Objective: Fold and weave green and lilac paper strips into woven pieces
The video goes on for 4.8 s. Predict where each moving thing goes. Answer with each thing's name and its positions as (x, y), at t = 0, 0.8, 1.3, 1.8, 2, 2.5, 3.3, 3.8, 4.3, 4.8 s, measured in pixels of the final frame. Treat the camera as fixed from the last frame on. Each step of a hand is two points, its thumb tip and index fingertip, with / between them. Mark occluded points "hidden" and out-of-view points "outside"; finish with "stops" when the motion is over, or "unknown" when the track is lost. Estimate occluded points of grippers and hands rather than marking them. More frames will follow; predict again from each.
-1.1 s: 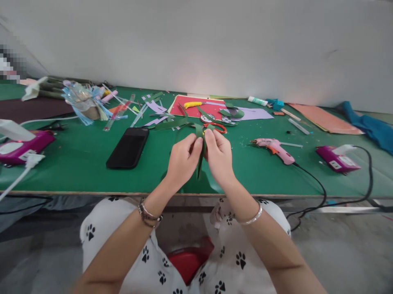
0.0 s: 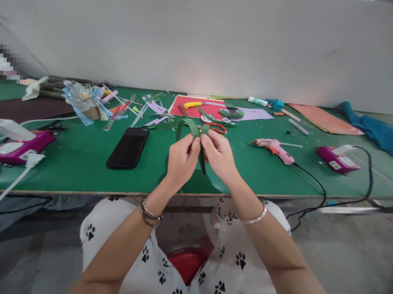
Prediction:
green paper strip: (203, 158) (201, 131) (204, 129) (202, 130) (203, 129) (200, 130) (199, 129) (199, 131) (198, 133) (201, 131)

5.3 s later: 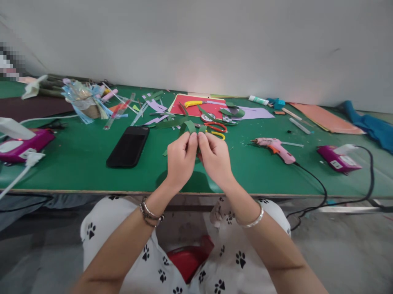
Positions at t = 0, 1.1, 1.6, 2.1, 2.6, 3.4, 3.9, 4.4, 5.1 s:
green paper strip: (201, 129) (200, 129) (206, 156) (237, 123) (250, 122) (255, 126) (199, 159) (198, 160) (202, 158)
green paper strip: (187, 125) (189, 126) (174, 121) (178, 132) (169, 129) (166, 122) stops
left hand: (196, 134)/(188, 154) (192, 131)/(186, 152) (175, 121)/(177, 143) (180, 112)/(182, 122) (189, 109)/(188, 105) (206, 146)/(208, 151) (216, 142)/(216, 150) (208, 140)/(210, 153) (206, 150)/(212, 155)
right hand: (198, 134)/(204, 152) (197, 130)/(203, 150) (214, 120)/(216, 142) (235, 133)/(236, 144) (253, 118)/(248, 136) (309, 98)/(265, 120) (213, 153)/(202, 147) (206, 141)/(207, 143) (213, 132)/(211, 134)

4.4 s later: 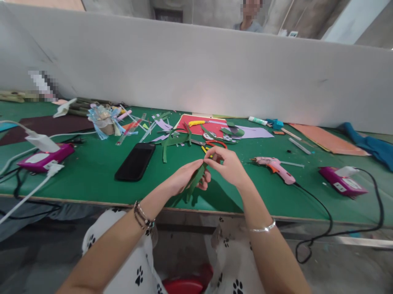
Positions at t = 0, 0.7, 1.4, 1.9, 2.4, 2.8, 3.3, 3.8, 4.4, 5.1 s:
green paper strip: (197, 176) (201, 175) (204, 174) (198, 179) (202, 175) (199, 177) (208, 179) (198, 169) (196, 170) (197, 166)
left hand: (206, 159)/(208, 170) (204, 167)/(210, 172) (208, 175)/(207, 184) (202, 167)/(211, 184) (202, 170)/(203, 184) (205, 174)/(212, 181) (206, 183)/(205, 193) (194, 171)/(194, 171) (194, 174)/(193, 180) (194, 167)/(194, 166)
right hand: (205, 160)/(205, 161) (211, 152)/(209, 153) (208, 150)/(214, 155) (204, 154)/(207, 158) (210, 151)/(214, 153) (211, 150)/(213, 153) (206, 161)/(204, 160) (204, 170)/(203, 174) (197, 174)/(199, 176) (199, 172)/(204, 180)

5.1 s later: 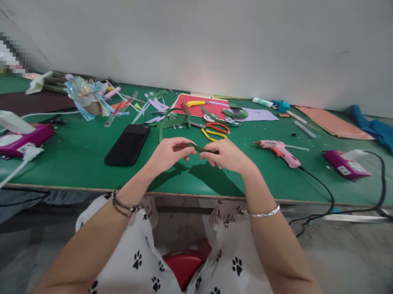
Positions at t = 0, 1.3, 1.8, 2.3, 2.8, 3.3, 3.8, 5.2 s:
green paper strip: (198, 149) (195, 146) (196, 140) (197, 136) (199, 133) (202, 133) (197, 144) (202, 153)
left hand: (195, 150)/(194, 149) (192, 142)/(195, 149) (181, 135)/(184, 139) (177, 130)/(178, 134) (176, 129)/(178, 134) (179, 131)/(181, 135) (190, 143)/(194, 149) (196, 157)/(188, 166)
right hand: (201, 156)/(206, 164) (201, 152)/(203, 161) (211, 148)/(212, 154) (219, 143)/(218, 145) (223, 137)/(221, 142) (229, 134)/(227, 140) (193, 148)/(192, 152) (208, 154)/(211, 163)

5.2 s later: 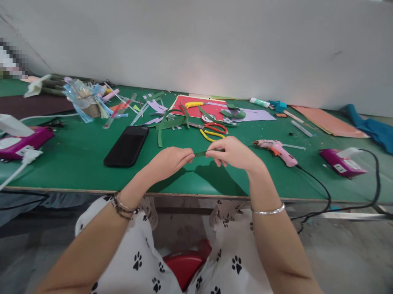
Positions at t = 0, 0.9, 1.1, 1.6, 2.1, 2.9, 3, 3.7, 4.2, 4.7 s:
green paper strip: (200, 154) (203, 135) (203, 132) (210, 138) (211, 147) (213, 146) (213, 145) (220, 146) (213, 154) (214, 153)
left hand: (194, 157)/(187, 167) (191, 145)/(188, 158) (192, 145)/(191, 157) (197, 151)/(197, 163) (200, 154)/(197, 166) (199, 154)/(195, 166) (199, 154)/(194, 167) (194, 157)/(184, 172) (205, 158)/(208, 170) (207, 162)/(206, 174)
right hand: (206, 154)/(210, 163) (213, 130)/(212, 134) (189, 145)/(184, 146) (200, 139)/(199, 150) (211, 136)/(218, 151) (225, 123)/(230, 148) (225, 124)/(231, 149) (242, 118)/(247, 145) (219, 128)/(230, 153) (214, 132)/(227, 152)

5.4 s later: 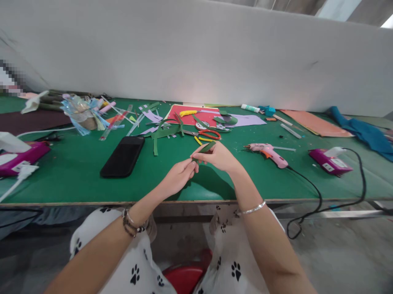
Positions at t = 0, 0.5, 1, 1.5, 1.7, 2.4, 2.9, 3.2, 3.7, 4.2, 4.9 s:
green paper strip: (201, 153) (202, 162) (201, 152) (199, 155) (194, 153) (161, 156) stops
green paper strip: (163, 131) (163, 131) (163, 131) (163, 131) (163, 131) (163, 131) (159, 132) (157, 133) (201, 99) (187, 161) (191, 160)
left hand: (196, 162)/(195, 172) (197, 167)/(190, 179) (194, 163)/(187, 175) (194, 164)/(189, 176) (190, 168)/(180, 181) (185, 195)/(173, 200) (191, 210)/(176, 209) (192, 205)/(176, 203) (170, 166)/(170, 177) (188, 149)/(197, 163) (191, 154)/(198, 161)
right hand: (192, 157)/(191, 159) (206, 153)/(213, 161) (220, 137)/(225, 149) (208, 146)/(214, 153) (210, 143)/(216, 149) (166, 136)/(169, 135) unknown

